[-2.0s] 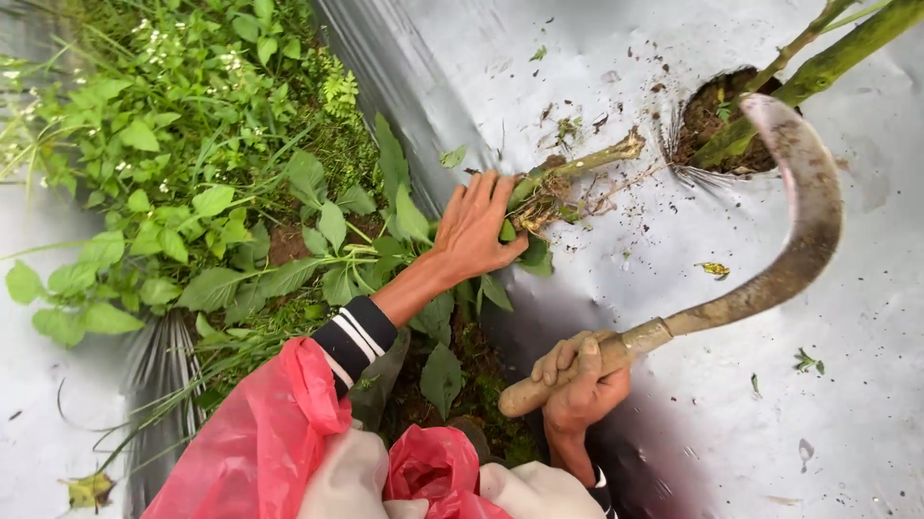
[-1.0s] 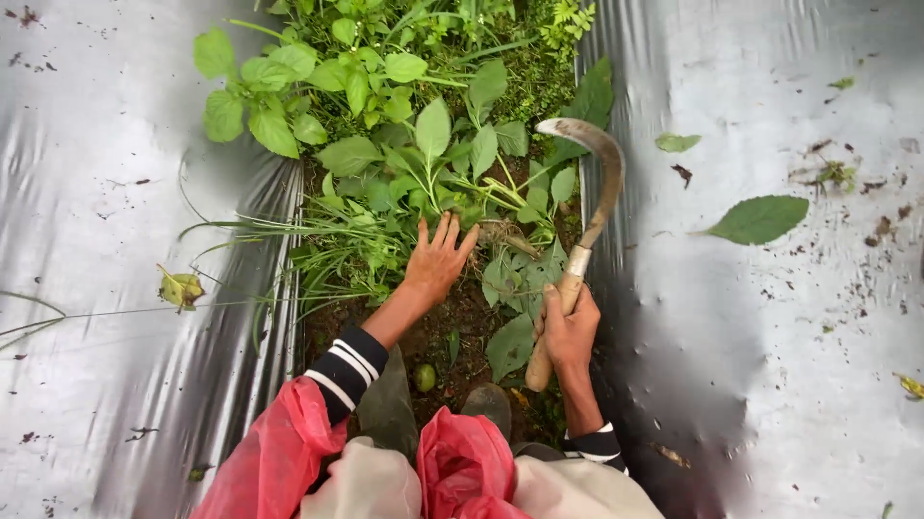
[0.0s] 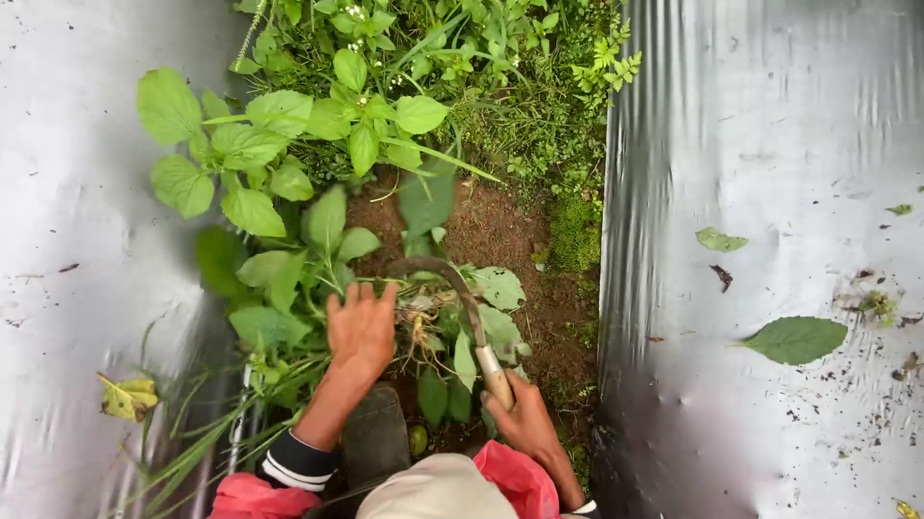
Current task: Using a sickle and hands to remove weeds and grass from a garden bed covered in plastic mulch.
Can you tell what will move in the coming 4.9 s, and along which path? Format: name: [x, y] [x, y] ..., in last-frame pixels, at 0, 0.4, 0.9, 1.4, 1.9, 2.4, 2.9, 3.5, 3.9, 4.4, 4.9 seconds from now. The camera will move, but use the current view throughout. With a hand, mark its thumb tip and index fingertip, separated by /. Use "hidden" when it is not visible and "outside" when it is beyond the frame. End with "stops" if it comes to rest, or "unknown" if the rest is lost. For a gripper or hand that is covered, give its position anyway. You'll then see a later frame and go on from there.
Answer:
curved sickle with wooden handle: [476, 329] [552, 259] [587, 281] [618, 261] [584, 286] [612, 292] [575, 298] [574, 242] [587, 227] [631, 193] [604, 230]
uprooted leafy plant with thick stalk: [390, 300] [438, 306] stops
left hand: [374, 332]/[387, 303] [440, 337]/[452, 251] [451, 286]/[412, 260] [455, 276]/[440, 265] [454, 261]/[464, 258] [458, 269]/[455, 234] [463, 270]/[453, 235] [463, 277]/[448, 244] stops
right hand: [485, 398]/[487, 391] [538, 312]/[534, 304] [548, 322]/[548, 336] [575, 310]/[574, 324] [552, 334]/[553, 341] [557, 335]/[559, 339] [538, 346]/[539, 345] [544, 293]/[544, 300] [550, 277]/[550, 289] [578, 256]/[584, 258] [564, 279]/[567, 284]

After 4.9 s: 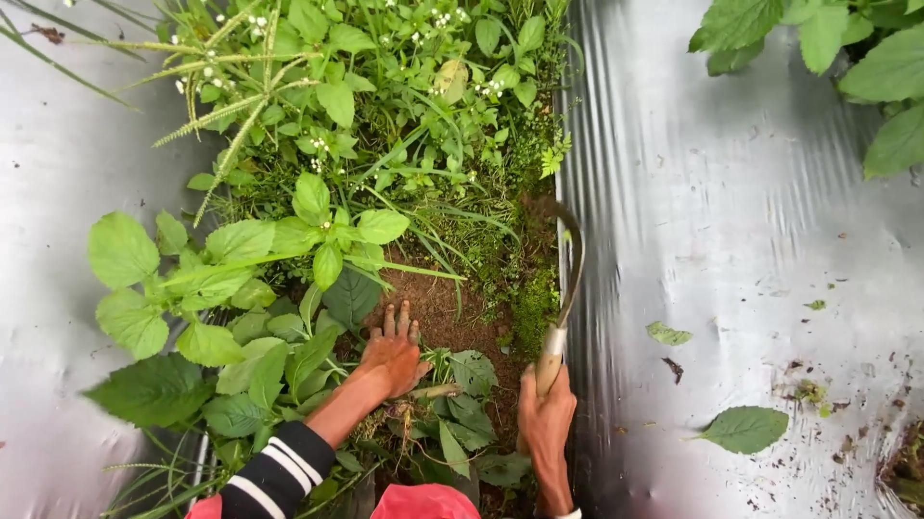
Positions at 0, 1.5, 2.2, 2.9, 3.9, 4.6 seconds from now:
curved sickle with wooden handle: [563, 316] [564, 258] [576, 258] [540, 275] [576, 221] [564, 196]
right hand: [529, 365]/[533, 369] [532, 310]/[537, 323] [538, 312]/[545, 327] [520, 333]/[525, 336] [525, 275]/[530, 288] [523, 257]/[523, 265]

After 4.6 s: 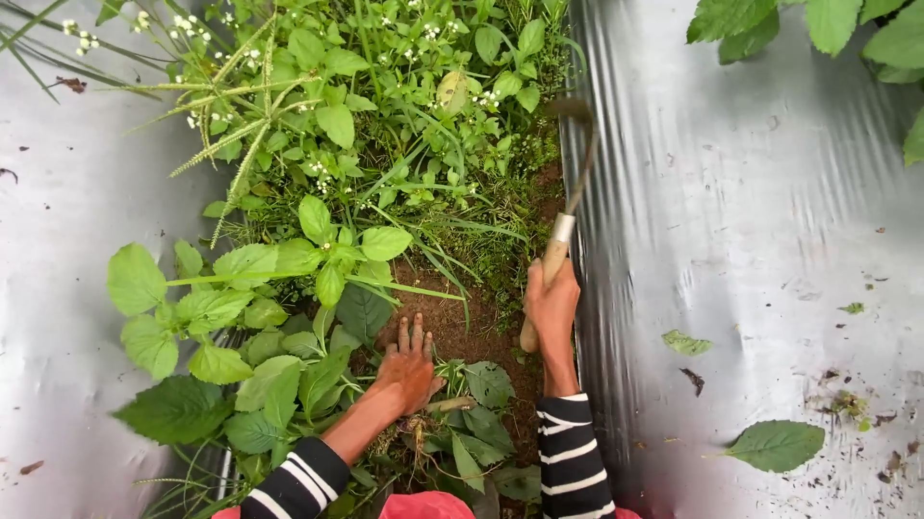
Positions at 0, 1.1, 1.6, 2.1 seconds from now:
curved sickle with wooden handle: [572, 206] [558, 346] [544, 372] [549, 378]
left hand: [445, 382]/[427, 337] [520, 315]/[513, 230] [448, 276]/[459, 272] [484, 314]/[487, 304]
right hand: [532, 270]/[534, 278] [527, 400]/[529, 399] [525, 425]/[528, 422] [525, 432]/[529, 431]

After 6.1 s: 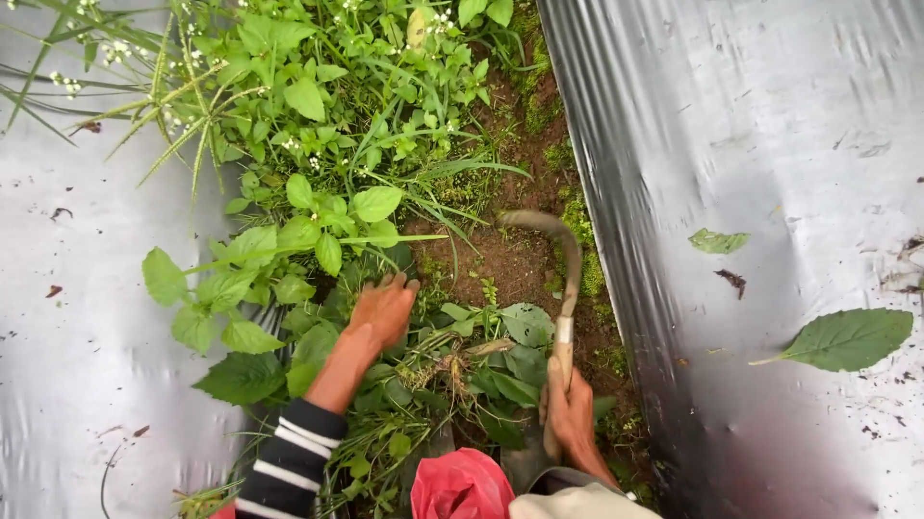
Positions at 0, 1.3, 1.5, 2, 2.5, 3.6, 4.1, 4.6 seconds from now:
curved sickle with wooden handle: [569, 306] [542, 252] [541, 296] [544, 276] [524, 266] [547, 211] [524, 272] [530, 272]
left hand: [394, 311]/[412, 293] [447, 386]/[416, 333] [443, 388]/[413, 333] [432, 369]/[419, 352] [412, 386]/[396, 388] stops
right hand: [550, 362]/[543, 381] [533, 315]/[519, 336] [537, 346]/[526, 373] [533, 332]/[521, 355] [524, 324]/[512, 347] [526, 275]/[512, 289] [522, 315]/[511, 340] [532, 328]/[523, 350]

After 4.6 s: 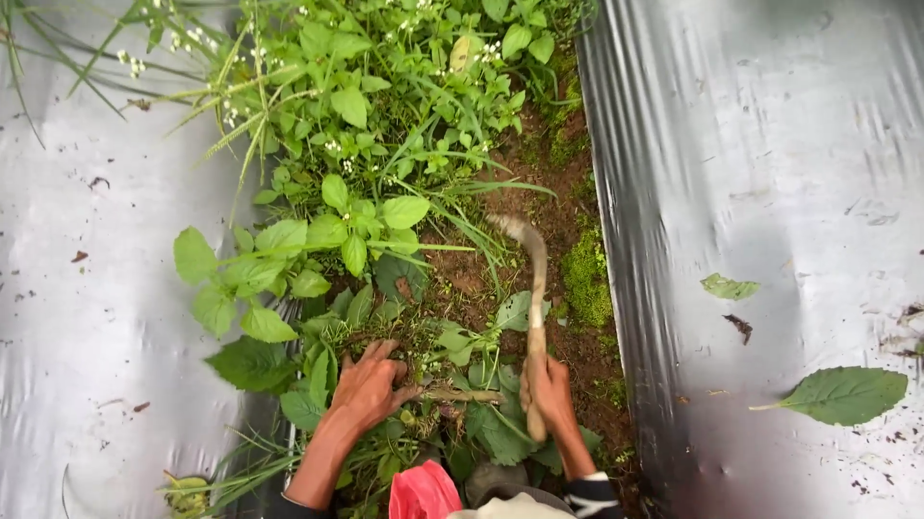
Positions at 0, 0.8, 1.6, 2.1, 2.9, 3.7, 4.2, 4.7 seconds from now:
curved sickle with wooden handle: [537, 296] [522, 286] [525, 262] [496, 234] [488, 274] [466, 280] [496, 252] [456, 241]
right hand: [534, 351]/[523, 372] [527, 333]/[513, 358] [517, 304]/[504, 327] [500, 274]/[486, 297] [496, 304]/[493, 333] [489, 332]/[486, 345] [496, 286]/[492, 317] [470, 275]/[467, 306]

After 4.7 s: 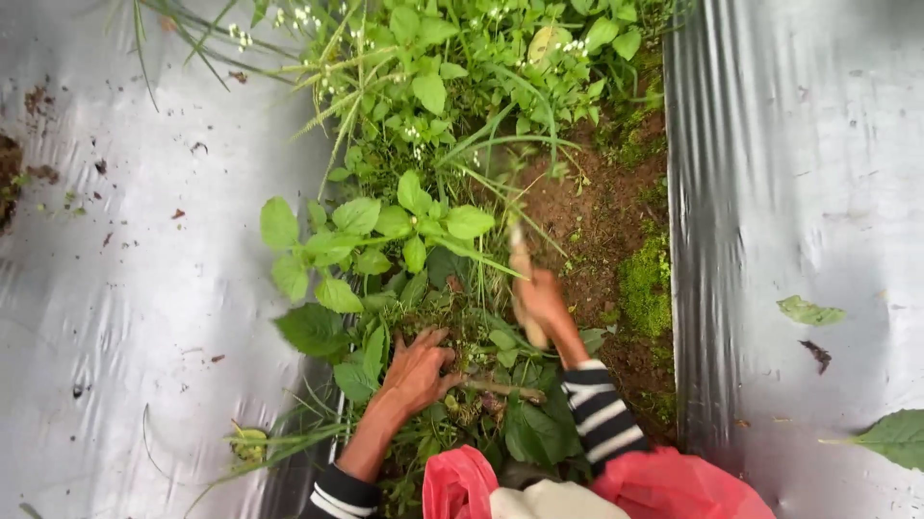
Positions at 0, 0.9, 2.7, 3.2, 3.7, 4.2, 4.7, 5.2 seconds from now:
curved sickle with wooden handle: [514, 228] [509, 284] [544, 294] [626, 301] [577, 362] [618, 322] [645, 346] [622, 315]
bunch of cut grass and weeds: hidden [468, 275] [494, 295] [494, 295] [501, 316] [488, 313] stops
left hand: [459, 383]/[445, 377] [461, 380]/[448, 370] [480, 386]/[477, 362] [482, 361]/[489, 353] [511, 326]/[522, 255] [430, 326]/[416, 329] [419, 335]/[432, 319] [427, 332]/[429, 333]
right hand: [524, 263]/[518, 293] [518, 330]/[515, 356] [547, 344]/[540, 366] [598, 363]/[606, 379] [572, 433]/[560, 433] [591, 390]/[592, 387] [603, 409]/[607, 411] [594, 385]/[592, 390]

